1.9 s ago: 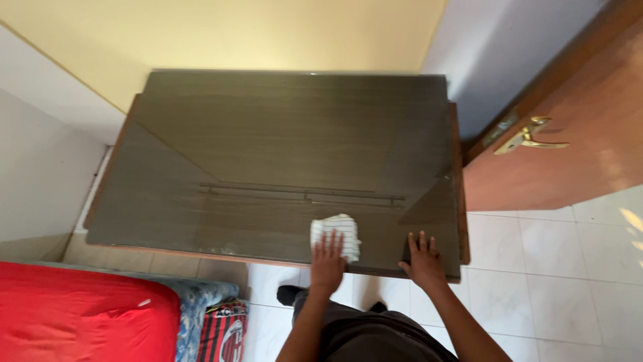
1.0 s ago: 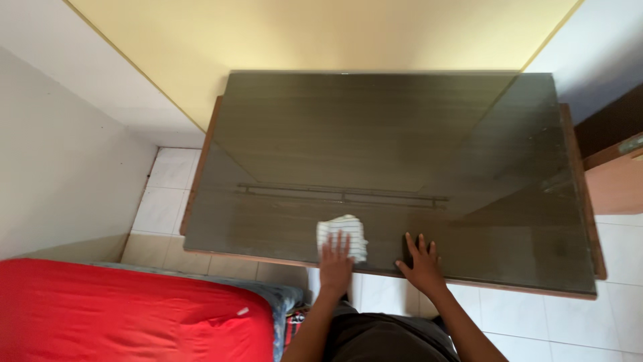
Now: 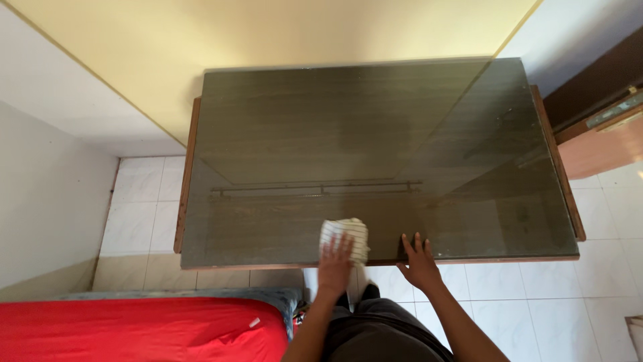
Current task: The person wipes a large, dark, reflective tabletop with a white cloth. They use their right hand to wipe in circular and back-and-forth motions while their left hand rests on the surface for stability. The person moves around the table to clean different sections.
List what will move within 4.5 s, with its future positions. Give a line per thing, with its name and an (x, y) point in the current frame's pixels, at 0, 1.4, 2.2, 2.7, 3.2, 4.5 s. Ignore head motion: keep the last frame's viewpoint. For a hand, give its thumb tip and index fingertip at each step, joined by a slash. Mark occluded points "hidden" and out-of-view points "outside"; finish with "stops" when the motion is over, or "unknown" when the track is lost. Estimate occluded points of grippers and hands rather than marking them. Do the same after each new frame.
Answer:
white checked cloth: (344, 241) (197, 240) (223, 196) (277, 188) (236, 194) (368, 243)
left hand: (350, 261)/(348, 236) (219, 242)/(200, 231) (236, 212)/(231, 193) (288, 205)/(283, 186) (250, 211)/(246, 192) (364, 265)/(374, 240)
right hand: (397, 265)/(404, 234) (356, 264)/(365, 236) (357, 270)/(362, 243) (355, 273)/(361, 244) (358, 268)/(363, 244) (419, 265)/(425, 241)

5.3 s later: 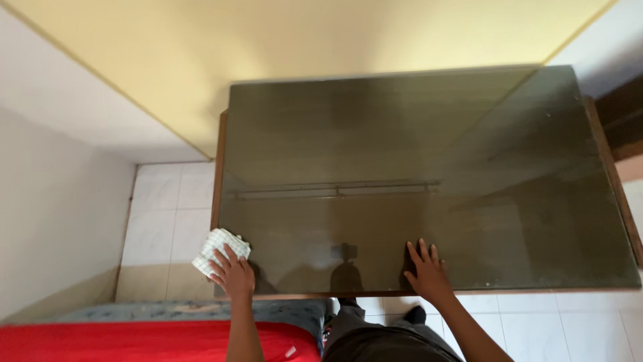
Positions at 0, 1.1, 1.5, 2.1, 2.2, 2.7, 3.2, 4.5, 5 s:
white checked cloth: (221, 253) (220, 197) (369, 190) (234, 185) (226, 198) (318, 222) (335, 250) (213, 256) (233, 272)
left hand: (245, 253)/(226, 240) (243, 200)/(226, 187) (356, 202)/(354, 180) (252, 196)/(240, 179) (245, 208)/(231, 194) (336, 241)/(322, 223) (346, 269)/(341, 259) (231, 258)/(214, 248) (254, 270)/(232, 266)
right hand: (406, 273)/(410, 242) (403, 276)/(406, 248) (402, 275)/(403, 247) (405, 279)/(404, 250) (405, 279)/(405, 250) (416, 282)/(413, 253) (446, 279)/(460, 252) (426, 282)/(443, 254) (432, 285)/(446, 261)

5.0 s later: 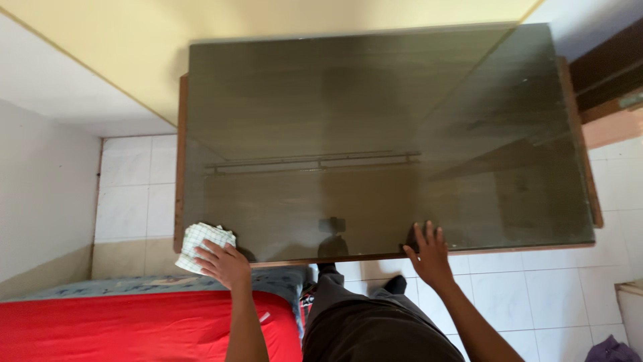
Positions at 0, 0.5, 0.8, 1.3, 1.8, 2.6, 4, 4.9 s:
white checked cloth: (205, 247) (375, 233) (436, 241) (428, 211) (349, 151) (468, 202) (382, 132) (461, 88)
left hand: (227, 244)/(204, 241) (388, 248)/(379, 227) (445, 259)/(444, 236) (435, 229)/(434, 206) (366, 161)/(352, 144) (475, 225)/(474, 201) (401, 139)/(381, 125) (466, 115)/(467, 93)
right hand: (405, 248)/(418, 224) (461, 266)/(472, 245) (506, 294)/(511, 270) (516, 282)/(528, 256) (503, 263)/(518, 242) (586, 252)/(598, 228) (565, 218)/(572, 190) (568, 216)/(571, 186)

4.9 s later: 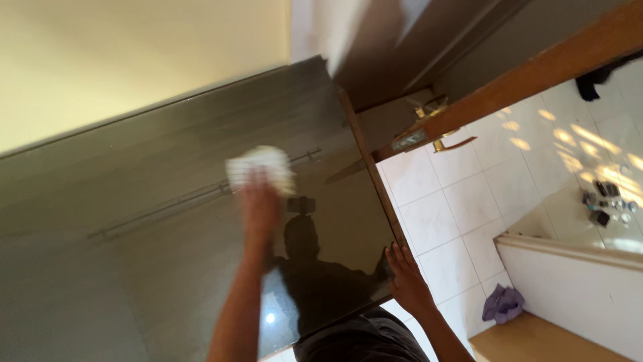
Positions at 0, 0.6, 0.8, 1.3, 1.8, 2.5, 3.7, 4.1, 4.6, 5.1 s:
white checked cloth: (260, 172) (359, 206) (391, 229) (210, 266) (394, 252) (340, 264) (296, 279) (386, 258) (215, 257) (386, 242)
left hand: (276, 197)/(267, 176) (353, 224)/(345, 204) (382, 233)/(379, 211) (241, 260)/(217, 251) (382, 263)/(377, 243) (354, 279)/(343, 262) (324, 280)/(306, 266) (390, 267)/(386, 244) (251, 254)/(228, 243) (384, 255)/(381, 231)
right hand: (391, 280)/(388, 247) (397, 285)/(394, 255) (402, 291)/(399, 261) (410, 294)/(405, 264) (435, 288)/(429, 261) (436, 292)/(432, 271) (419, 281)/(419, 255) (420, 273)/(422, 248) (402, 282)/(405, 252) (406, 286)/(403, 258)

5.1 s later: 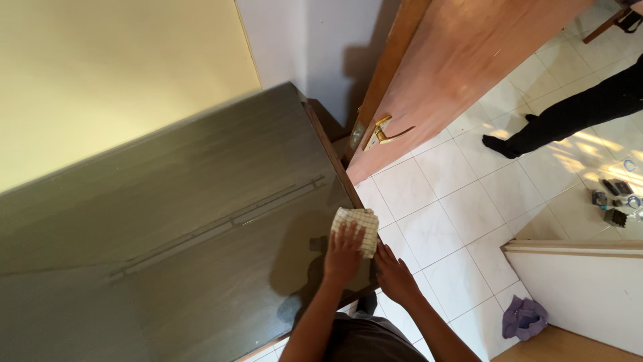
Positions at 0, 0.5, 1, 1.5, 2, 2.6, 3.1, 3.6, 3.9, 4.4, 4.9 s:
white checked cloth: (355, 232) (201, 252) (362, 226) (187, 258) (336, 232) (313, 290) (284, 309) (178, 361) outside outside outside
left hand: (354, 246)/(349, 221) (228, 248)/(205, 238) (357, 246)/(352, 222) (213, 257)/(190, 247) (350, 254)/(339, 232) (334, 305)/(319, 285) (310, 321)/(287, 305) outside/(182, 356) outside outside outside
right hand: (379, 276)/(375, 248) (378, 277)/(373, 250) (378, 281)/(376, 257) (374, 273)/(373, 247) (393, 269)/(391, 249) (401, 282)/(398, 260) (375, 299)/(368, 275) (283, 317)/(275, 292) (245, 343)/(235, 319) (197, 329)/(177, 313) (151, 341)/(135, 320)

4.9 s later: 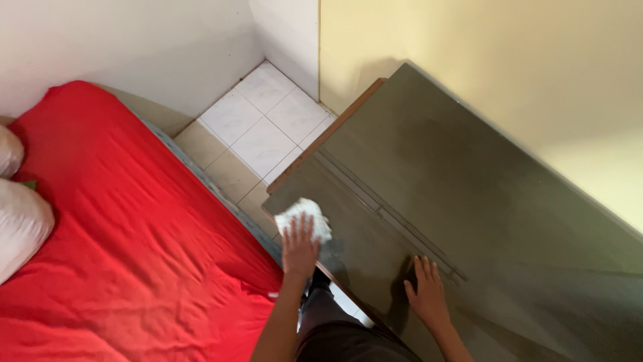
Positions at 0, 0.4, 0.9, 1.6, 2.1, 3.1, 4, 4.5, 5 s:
white checked cloth: (302, 222) (299, 203) (288, 186) (310, 158) (418, 212) (325, 216) (383, 258) (365, 221) (445, 287)
left hand: (318, 239)/(309, 217) (317, 218)/(307, 198) (306, 202)/(298, 181) (321, 178)/(316, 153) (413, 224)/(426, 202) (342, 236)/(332, 210) (386, 281)/(389, 253) (381, 239)/(371, 211) (454, 313)/(451, 282)
right hand: (407, 282)/(418, 258) (387, 264)/(398, 242) (377, 269)/(398, 240) (405, 280)/(441, 269) (408, 306)/(438, 301) (433, 349)/(461, 338) outside outside outside

